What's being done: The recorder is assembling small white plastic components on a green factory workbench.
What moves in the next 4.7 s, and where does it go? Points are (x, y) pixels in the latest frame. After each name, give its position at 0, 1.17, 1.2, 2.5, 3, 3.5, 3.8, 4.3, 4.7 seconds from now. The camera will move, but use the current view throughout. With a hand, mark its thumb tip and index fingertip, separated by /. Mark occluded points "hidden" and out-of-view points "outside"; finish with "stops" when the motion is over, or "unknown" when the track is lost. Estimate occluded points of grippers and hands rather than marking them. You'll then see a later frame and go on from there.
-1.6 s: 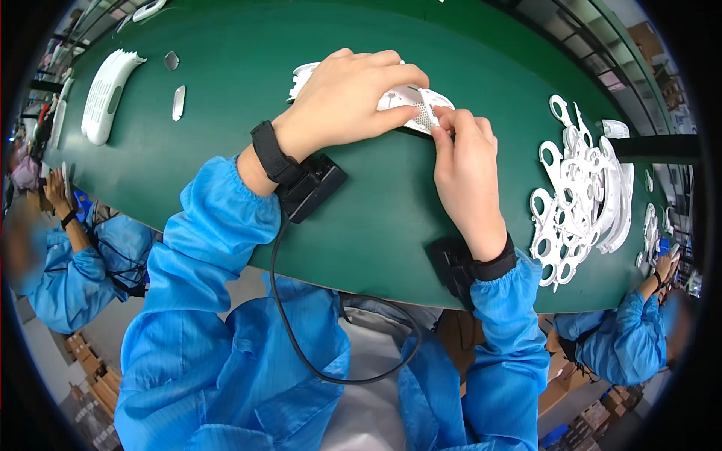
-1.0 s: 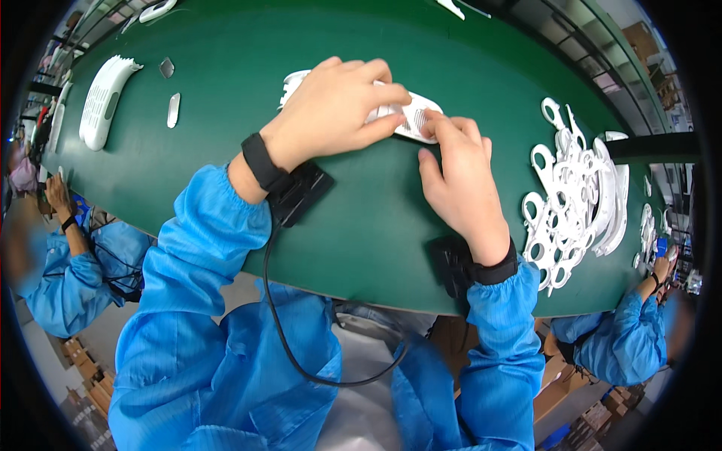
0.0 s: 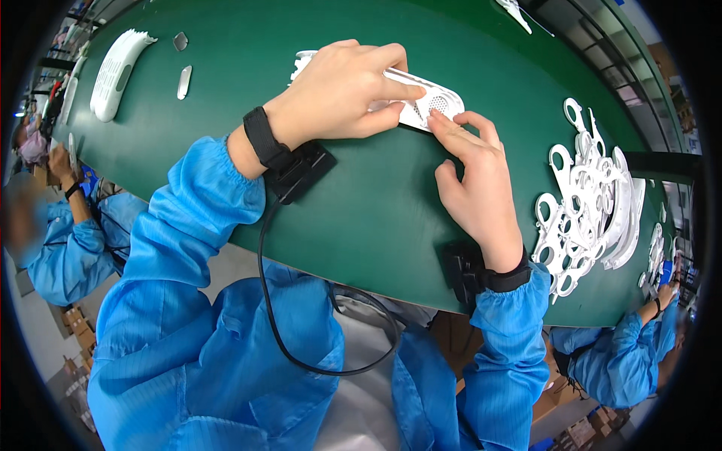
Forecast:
curved white plastic housing: (389, 92) (379, 98) (374, 92) outside outside outside outside outside (561, 16)
white plastic ring bracket: hidden hidden hidden (554, 153) (558, 145) (568, 148) (553, 144) (480, 157) (475, 162)
left hand: (393, 102)/(420, 93) (403, 104)/(422, 50) (399, 94)/(410, 42) outside outside outside outside outside outside
right hand: (450, 166)/(433, 124) (447, 135)/(442, 107) (447, 135)/(441, 107) (567, 151)/(568, 128) (580, 149)/(578, 125) (589, 148)/(591, 134) (570, 136)/(569, 118) (493, 138)/(486, 121) (486, 138)/(478, 125)

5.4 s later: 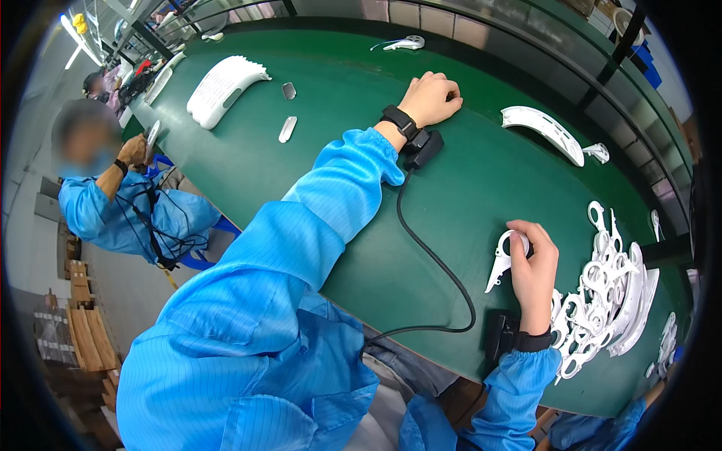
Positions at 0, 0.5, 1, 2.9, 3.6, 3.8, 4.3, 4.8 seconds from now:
left hand: (458, 101)/(453, 99) (454, 99)/(450, 97) (451, 97)/(448, 95) (444, 91)/(438, 81) (453, 95)/(450, 79) (442, 88)/(436, 72) (450, 91)/(445, 74) (442, 88)/(432, 72)

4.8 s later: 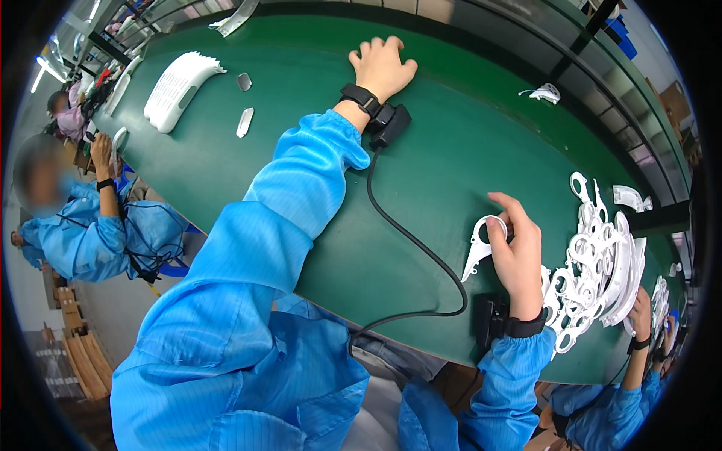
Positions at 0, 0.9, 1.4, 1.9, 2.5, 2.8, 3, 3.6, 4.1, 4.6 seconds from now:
white plastic ring bracket: (479, 244) (482, 206) (478, 198) (481, 198) (481, 196) (482, 198) (481, 190) stops
left hand: (410, 62)/(398, 46) (416, 63)/(407, 48) outside unknown
right hand: (493, 221)/(493, 197) (505, 207)/(498, 204) (494, 220)/(493, 205) (487, 226)/(489, 207) (486, 224)/(486, 207) (492, 223)/(492, 208) (498, 224)/(498, 205) (498, 222)/(497, 208) stops

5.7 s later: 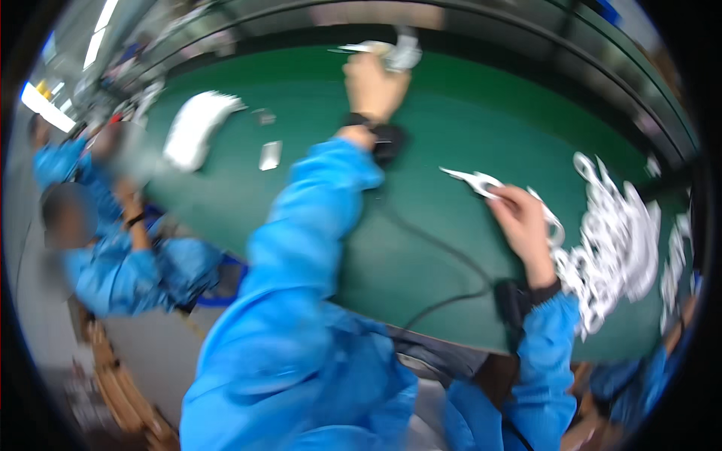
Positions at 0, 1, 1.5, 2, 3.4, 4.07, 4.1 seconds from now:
curved white plastic housing: (405, 51) (391, 122) (434, 175) (440, 181) (424, 169) stops
white plastic ring bracket: (477, 182) (498, 182) (502, 176) (455, 183) (444, 173) stops
left hand: (407, 67)/(394, 56) (426, 130)/(408, 102) (428, 189)/(422, 151) (428, 174)/(435, 164) stops
right hand: (495, 203)/(493, 194) (507, 206)/(511, 197) (513, 204)/(516, 195) (472, 203)/(472, 194) (447, 198)/(452, 182) (448, 191)/(454, 179) (450, 190)/(456, 179)

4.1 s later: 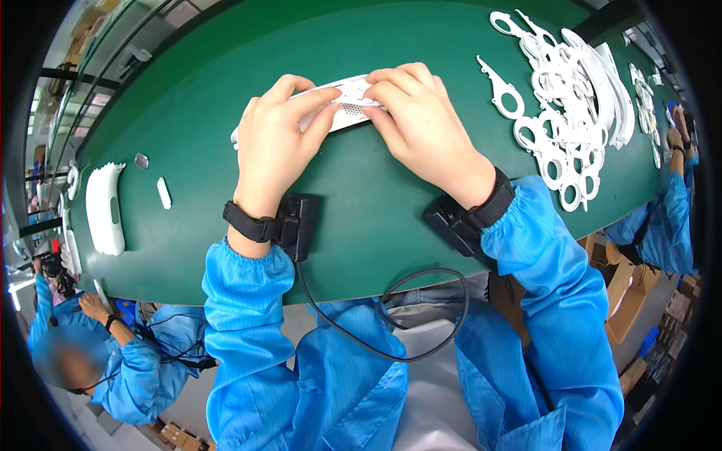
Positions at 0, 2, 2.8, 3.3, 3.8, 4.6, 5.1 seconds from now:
curved white plastic housing: (318, 106) (318, 102) outside stops
white plastic ring bracket: (354, 94) (329, 99) hidden hidden hidden hidden hidden
white plastic ring bracket: (503, 92) (503, 92) (503, 92) (439, 81) (353, 68) hidden hidden
left hand: (327, 108)/(331, 93) (320, 111)/(308, 63) (264, 84)/(252, 66) (273, 95)/(263, 80) (272, 97)/(264, 80) (310, 84)/(301, 69) (297, 78)/(293, 66)
right hand: (369, 114)/(368, 99) (364, 140)/(343, 104) outside (457, 101)/(448, 67) (368, 91)/(354, 54) unknown

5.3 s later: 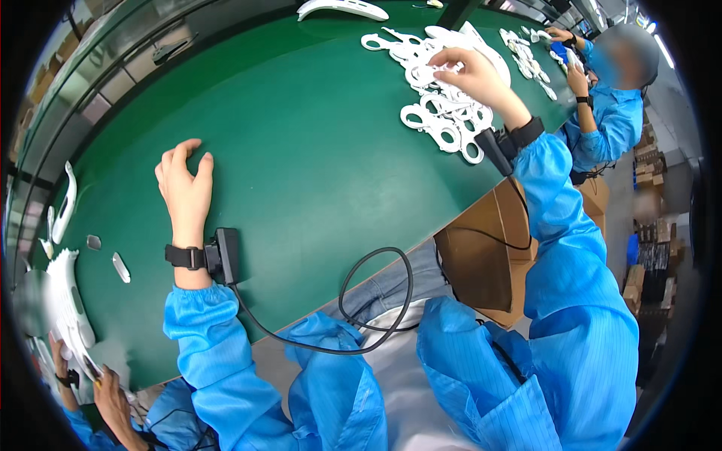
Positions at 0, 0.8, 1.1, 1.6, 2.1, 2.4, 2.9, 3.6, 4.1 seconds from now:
white plastic ring bracket: (426, 74) (361, 88) (346, 95) outside hidden hidden hidden hidden hidden
white plastic ring bracket: hidden hidden hidden (448, 141) (448, 141) (448, 141) (464, 144) (482, 126) (401, 100)
left hand: (204, 157)/(195, 144) (200, 167)/(193, 154) (203, 167)/(196, 155) (211, 172)/(201, 164) (212, 173)/(195, 164) (90, 124)/(115, 112) outside (89, 371)/(91, 358) (87, 173)/(81, 161)
right hand: (435, 73)/(432, 65) (358, 75)/(364, 72) (349, 75)/(342, 64) unknown

